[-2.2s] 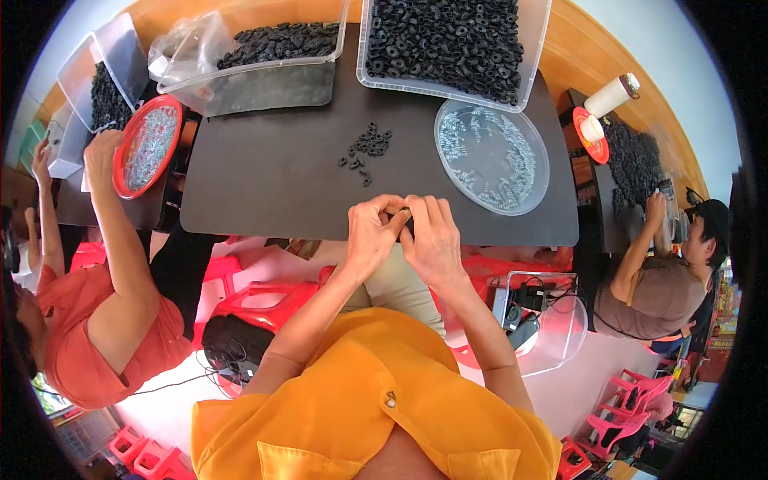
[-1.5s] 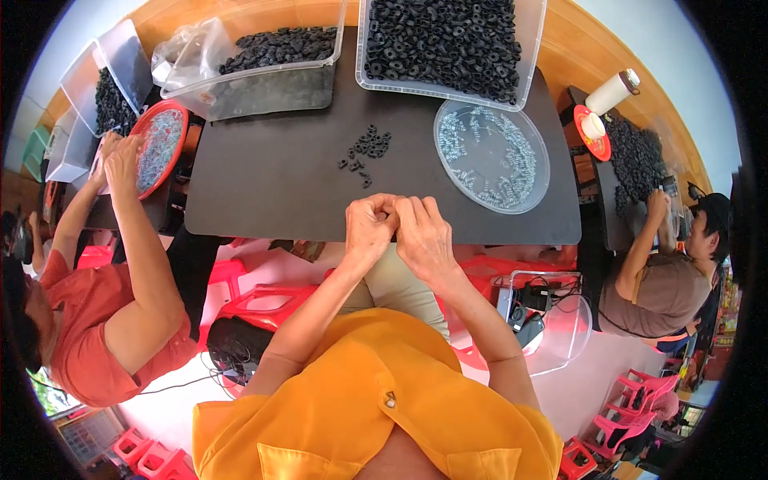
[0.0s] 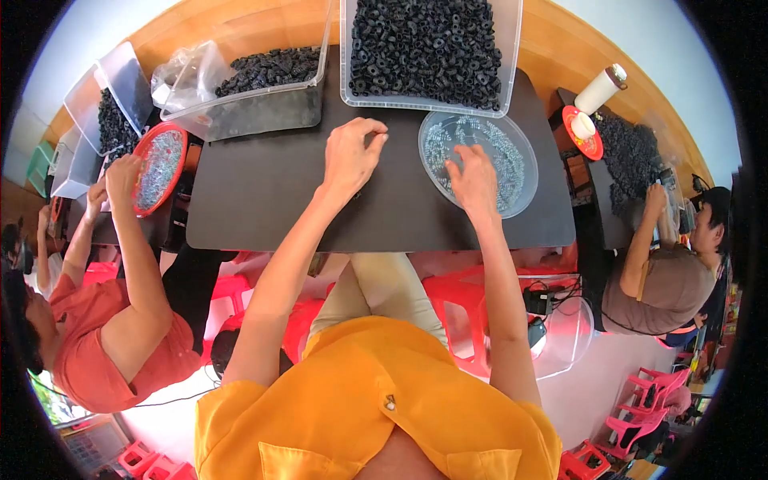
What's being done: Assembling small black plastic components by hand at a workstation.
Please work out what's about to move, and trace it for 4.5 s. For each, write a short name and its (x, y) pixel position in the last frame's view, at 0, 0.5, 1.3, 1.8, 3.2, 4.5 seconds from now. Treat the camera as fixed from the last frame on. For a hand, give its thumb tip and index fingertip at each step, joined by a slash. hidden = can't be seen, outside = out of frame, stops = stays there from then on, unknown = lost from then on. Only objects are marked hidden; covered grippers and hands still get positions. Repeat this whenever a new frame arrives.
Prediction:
black plastic ring: hidden hidden hidden (379, 168) (390, 220) (394, 224)
left hand: (381, 134)/(378, 126) (373, 86)/(378, 80) (377, 84)/(383, 77) (374, 163)/(378, 159) (389, 224)/(390, 212) (393, 230)/(393, 219)
right hand: (450, 162)/(456, 152) (456, 165)/(454, 159) (475, 167)/(471, 160) (473, 173)/(474, 168) (487, 164)/(484, 157) (413, 218)/(415, 212)

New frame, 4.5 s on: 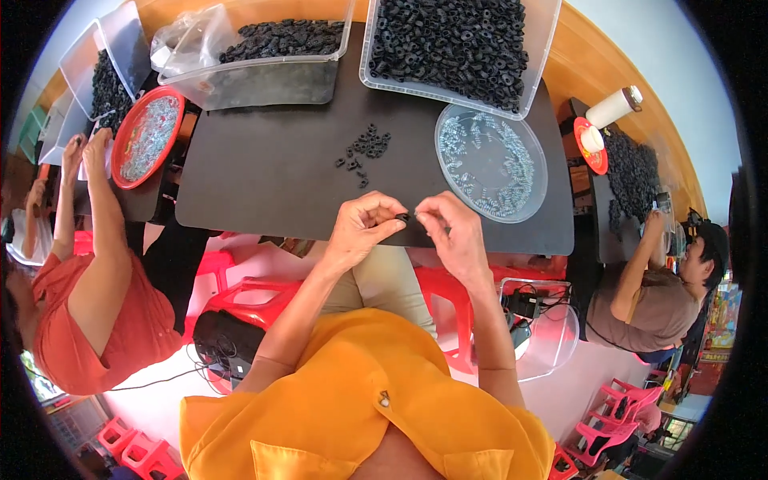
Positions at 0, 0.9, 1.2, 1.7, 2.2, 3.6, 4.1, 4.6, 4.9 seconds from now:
black plastic ring: (403, 217) (379, 225) (360, 216) (360, 213) (397, 215) (398, 209) (394, 206) (321, 84) (266, 2)
small black plastic clip: hidden hidden hidden (380, 191) (404, 212) (403, 209) hidden hidden hidden
left hand: (401, 223)/(402, 212) (378, 230)/(380, 221) (360, 223)/(359, 212) (359, 218)/(361, 207) (392, 216)/(396, 207) (395, 211)/(394, 206) (389, 203)/(389, 199) (356, 168)/(355, 161) (264, 11)/(257, 6)
right hand: (425, 214)/(427, 208) (382, 227)/(388, 224) (386, 189)/(387, 187) (378, 194)/(385, 189) (410, 211)/(406, 200) (401, 219)/(404, 199) (395, 206)/(394, 198) (397, 214)/(414, 184) (405, 217)/(411, 201)

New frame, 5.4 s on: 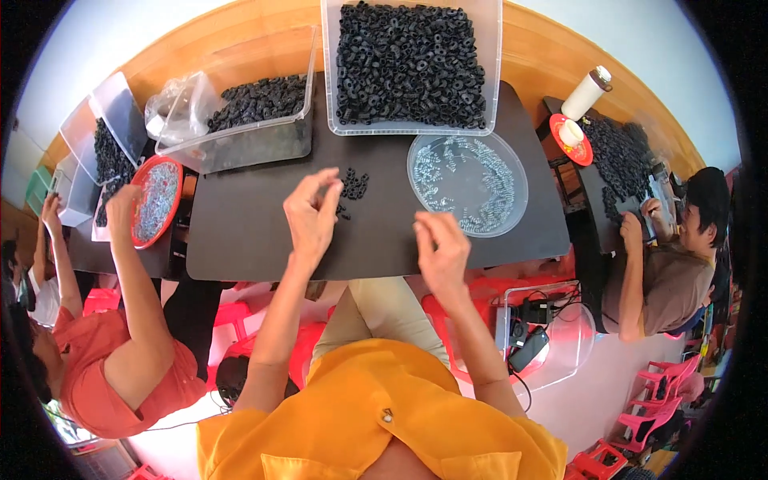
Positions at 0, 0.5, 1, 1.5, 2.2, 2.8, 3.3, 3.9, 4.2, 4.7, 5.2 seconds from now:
black plastic ring: hidden hidden hidden (405, 135) (391, 227) (342, 253) (360, 243) (381, 246) (381, 248) (383, 251) (385, 240)
small black plastic clip: hidden hidden hidden hidden hidden hidden (377, 225) (391, 247) (389, 249) (388, 250) (390, 240)
left hand: (336, 184)/(334, 172) (374, 141)/(374, 130) (394, 110)/(396, 101) (402, 139)/(404, 128) (389, 234)/(387, 223) (342, 259)/(338, 250) (355, 245)/(354, 237) (375, 247)/(378, 239) (377, 251)/(379, 241) (381, 253)/(383, 246) (382, 244)/(382, 238)
right hand: (421, 225)/(423, 216) (447, 190)/(446, 185) (473, 196)/(472, 190) (470, 187)/(469, 182) (406, 224)/(405, 217) (370, 228)/(371, 218) (379, 228)/(380, 223) (394, 252)/(392, 245) (395, 252)/(394, 245) (396, 251)/(397, 248) (394, 247)/(386, 229)

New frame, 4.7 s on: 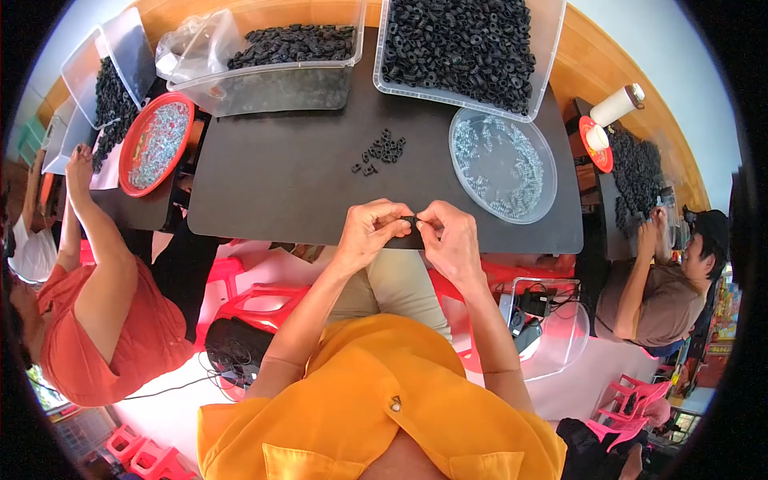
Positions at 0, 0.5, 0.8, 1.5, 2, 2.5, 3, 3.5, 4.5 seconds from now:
black plastic ring: (409, 221) (413, 209) (409, 209) (410, 202) hidden hidden hidden hidden hidden
left hand: (406, 223)/(409, 215) (408, 213)/(408, 207) (408, 207)/(403, 203) (401, 200)/(399, 197) (318, 17)/(304, 7) (436, 79)/(439, 67) (468, 89)/(472, 73) (467, 86)/(468, 74) (429, 205)/(432, 195)
right hand: (424, 222)/(426, 219) (422, 218)/(418, 198) (415, 216)/(413, 194) (409, 216)/(415, 191) (451, 243)/(458, 239) (502, 153)/(502, 146) (497, 150)/(495, 142) (503, 153)/(496, 149) (444, 209)/(447, 206)

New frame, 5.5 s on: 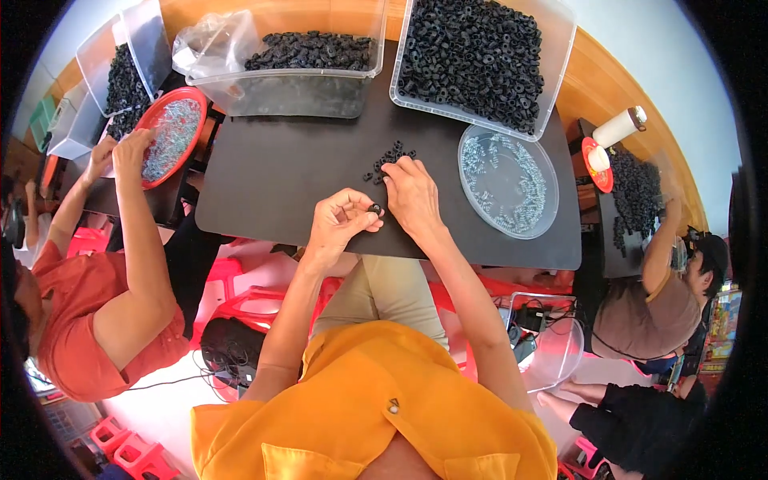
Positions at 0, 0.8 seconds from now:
black plastic ring: (376, 210) (408, 218)
left hand: (374, 212)/(371, 206) (404, 220)/(408, 214)
right hand: (390, 179)/(387, 169) (430, 216)/(425, 209)

